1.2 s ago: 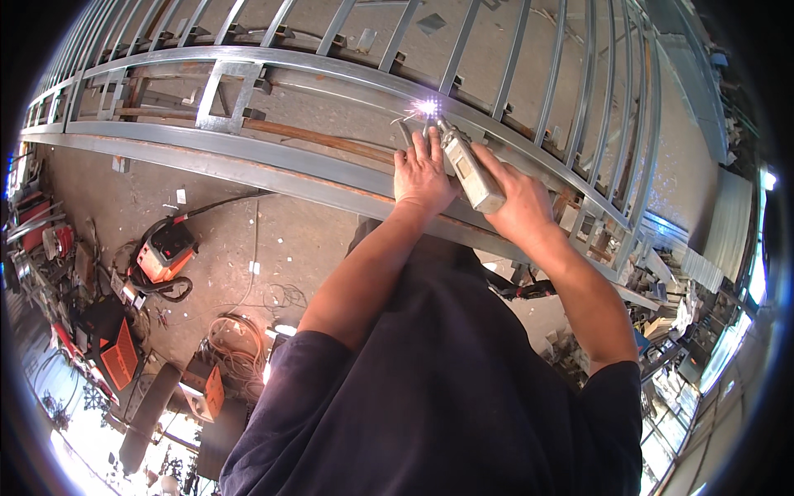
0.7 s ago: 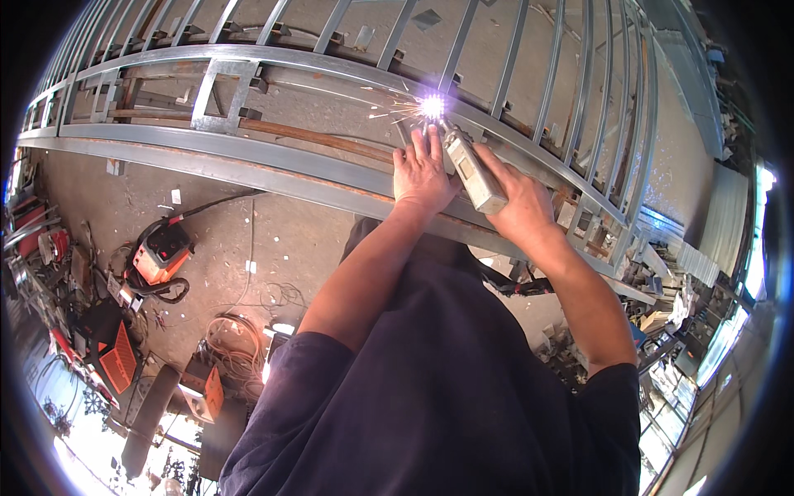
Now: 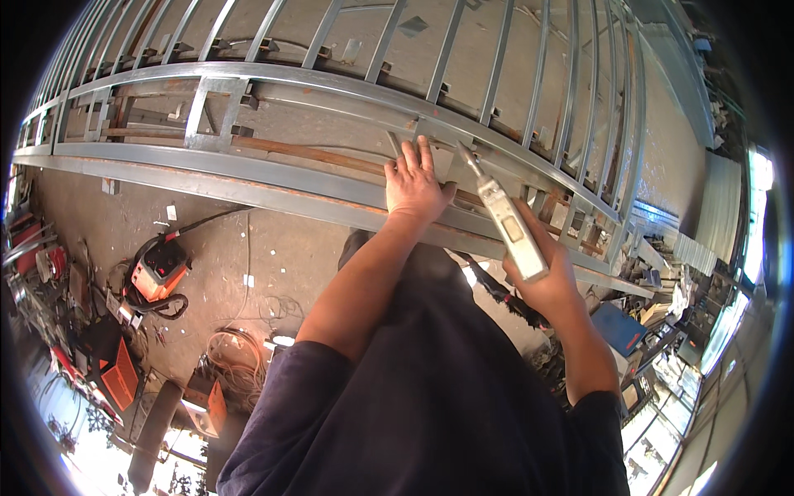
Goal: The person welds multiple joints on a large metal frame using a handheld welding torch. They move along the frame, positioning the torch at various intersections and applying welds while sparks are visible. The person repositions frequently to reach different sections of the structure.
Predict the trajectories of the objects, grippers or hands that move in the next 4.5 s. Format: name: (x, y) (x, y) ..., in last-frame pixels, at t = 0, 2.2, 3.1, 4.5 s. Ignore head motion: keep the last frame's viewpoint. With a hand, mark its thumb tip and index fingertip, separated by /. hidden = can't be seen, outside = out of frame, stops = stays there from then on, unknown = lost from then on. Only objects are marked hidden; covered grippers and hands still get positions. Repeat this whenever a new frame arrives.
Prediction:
handheld welding torch: (510, 226) (511, 205) (499, 172) (486, 175)
left hand: (451, 186)/(417, 137) (447, 187)/(415, 137) (313, 203)/(307, 221) (314, 203)/(311, 225)
right hand: (509, 254)/(516, 198) (513, 227)/(519, 181) (504, 200)/(479, 183) (495, 202)/(473, 193)

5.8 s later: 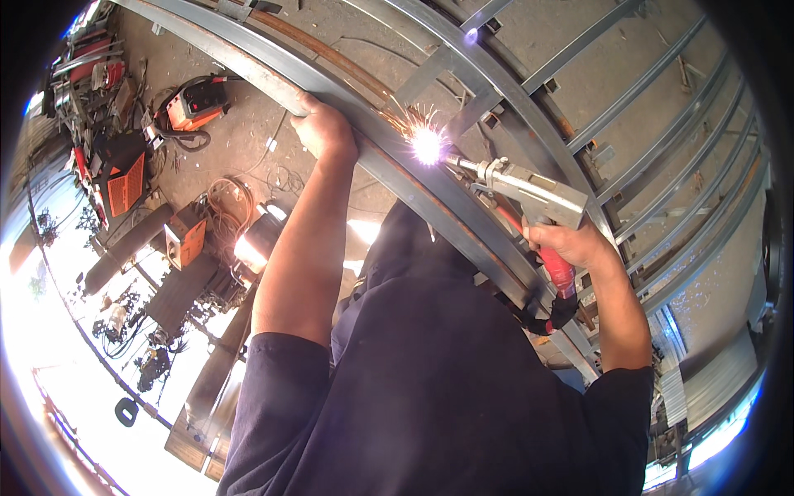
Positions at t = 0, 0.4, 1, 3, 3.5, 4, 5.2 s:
handheld welding torch: (536, 198) (538, 201) (544, 214) hidden hidden hidden (651, 193)
black sleeved torch cable: (527, 322) (527, 322) (527, 322) (540, 389) (559, 380) (657, 328) (657, 328)
left hand: (301, 93)/(300, 112) (301, 93)/(302, 111) (304, 91)/(302, 111) (499, 338)/(498, 324) (524, 344)/(530, 328) (528, 304)/(530, 288) (600, 111)/(578, 98)
right hand: (527, 232)/(518, 209) (529, 234)/(518, 207) (536, 252)/(534, 238) unknown

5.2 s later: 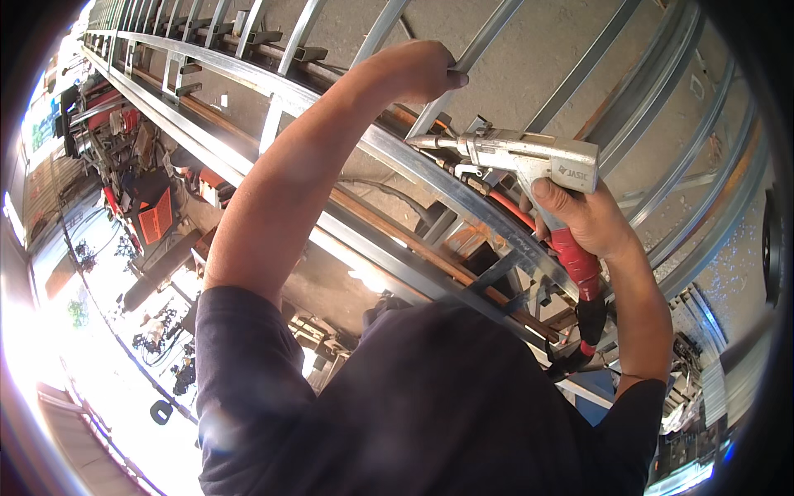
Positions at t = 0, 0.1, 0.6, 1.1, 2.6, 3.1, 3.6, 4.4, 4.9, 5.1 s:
handheld welding torch: (540, 164) (539, 165) (538, 166) (540, 168) (543, 172) (541, 173) (539, 173) (601, 228) (593, 232) (590, 230)
left hand: (465, 81)/(447, 76) (465, 81)/(446, 76) (464, 82)/(446, 76) (465, 82)/(448, 75) (467, 82)/(449, 76) (467, 83)/(448, 76) (467, 82)/(446, 77) (533, 93)/(519, 66) (540, 120)/(527, 102) (540, 119)/(524, 106)
right hand: (536, 183)/(517, 156) (534, 185)/(518, 157) (526, 197)/(516, 166) (530, 198)/(517, 166) (534, 204)/(526, 168) (530, 205)/(520, 173) (528, 205)/(519, 168) (601, 260)/(591, 230) (587, 260)/(579, 229) (586, 262)/(578, 227)

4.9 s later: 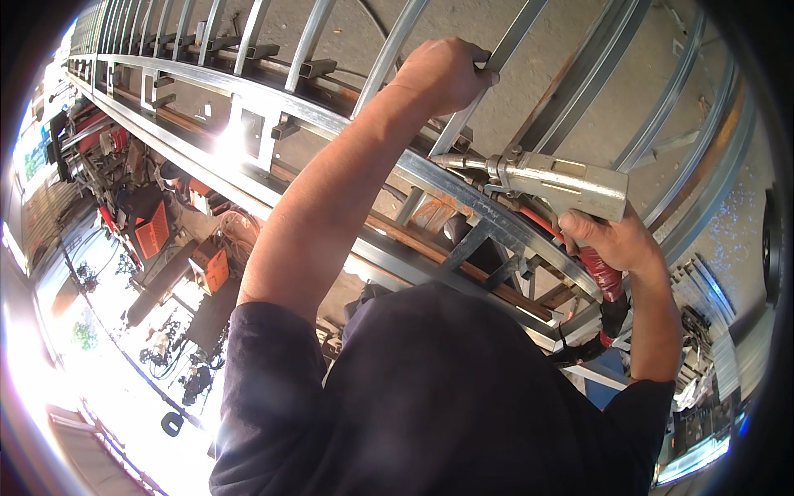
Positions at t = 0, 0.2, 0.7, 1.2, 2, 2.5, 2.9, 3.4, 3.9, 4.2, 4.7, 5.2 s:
handheld welding torch: (567, 187) (563, 186) (568, 187) (573, 191) (615, 246) (607, 235) (607, 237) (610, 240) (622, 249) (633, 284) stops
left hand: (495, 79)/(482, 64) (495, 78)/(480, 69) (494, 79)/(486, 61) (490, 77)/(479, 61) (501, 69)/(487, 42) (550, 126)/(543, 96) (548, 125)/(540, 103) (556, 120)/(543, 95) (551, 121)/(544, 87) (603, 161)/(611, 121) (593, 175)/(600, 130) (591, 175)/(599, 129)
right hand: (562, 218)/(552, 188) (561, 220)/(551, 186) (564, 220)/(557, 192) (566, 224)/(558, 193) (613, 272)/(605, 247) (604, 263)/(593, 234) (604, 266)/(592, 235) (607, 270)/(595, 238) (618, 277)/(610, 254) (631, 309)/(623, 281) (625, 307)/(614, 278) (623, 305)/(612, 277)

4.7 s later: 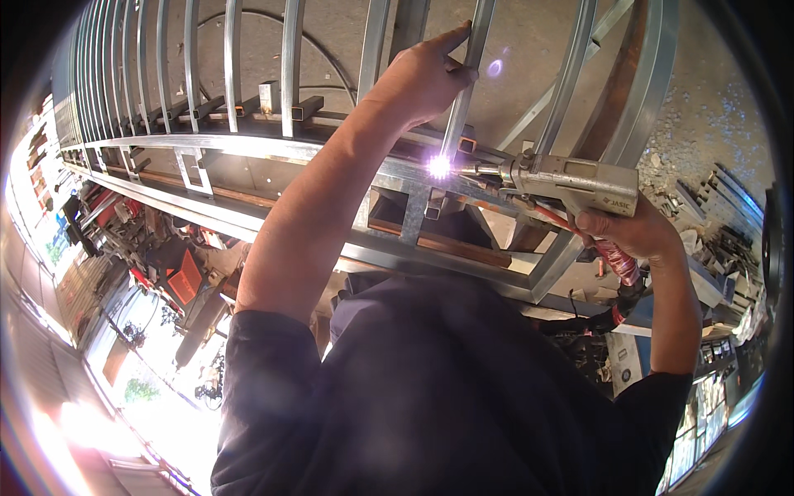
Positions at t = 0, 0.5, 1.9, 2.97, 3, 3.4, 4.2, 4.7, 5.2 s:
handheld welding torch: (577, 185) (578, 186) (633, 198) (580, 345) (579, 352) (568, 405) (411, 265) (407, 256) (412, 256)
left hand: (471, 77)/(463, 28) (469, 77)/(462, 28) (442, 71)/(427, 30) (423, 214)/(358, 165) (423, 215)/(360, 165) (418, 212)/(366, 162) (423, 220)/(372, 163) stops
right hand: (576, 220)/(562, 190) (575, 219)/(560, 189) (626, 246)/(619, 207) (548, 372)/(559, 353) (547, 376)/(558, 359) (536, 419)/(556, 405) (419, 275)/(406, 247) (419, 269)/(403, 241) (423, 268)/(408, 238)

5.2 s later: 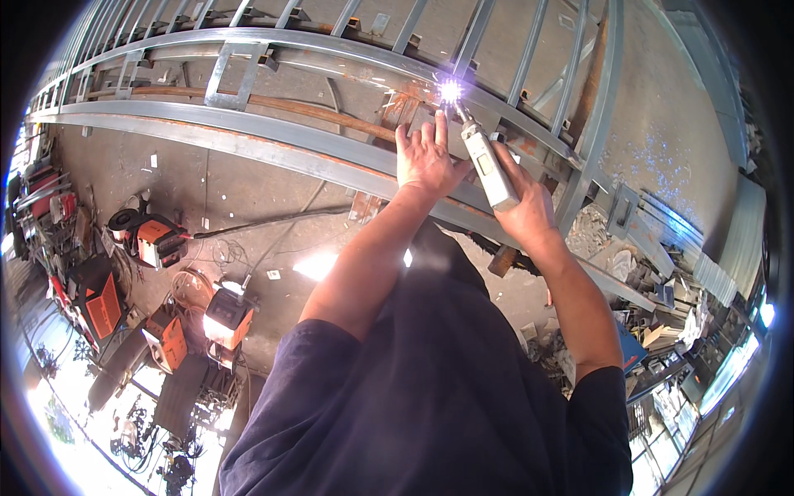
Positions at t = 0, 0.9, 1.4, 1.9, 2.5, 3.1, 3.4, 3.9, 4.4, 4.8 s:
handheld welding torch: (489, 167) (524, 193) (524, 188) (527, 190) (533, 193) (531, 161) (516, 160) (515, 160) (518, 163) (521, 167)
left hand: (469, 162)/(435, 110) (467, 165)/(435, 109) (467, 164)/(435, 109) (465, 163)/(435, 109) (465, 164)/(434, 109) (364, 130)/(340, 113) (359, 130)/(338, 114) (344, 137)/(319, 123) stops
right hand: (491, 188)/(496, 141) (525, 220)/(536, 172) (523, 208)/(534, 166) (526, 208)/(537, 166) (533, 218)/(545, 171) (536, 198)/(521, 171) (525, 194)/(513, 180) (520, 192)/(513, 182) (522, 195)/(514, 183) (528, 201)/(516, 186)

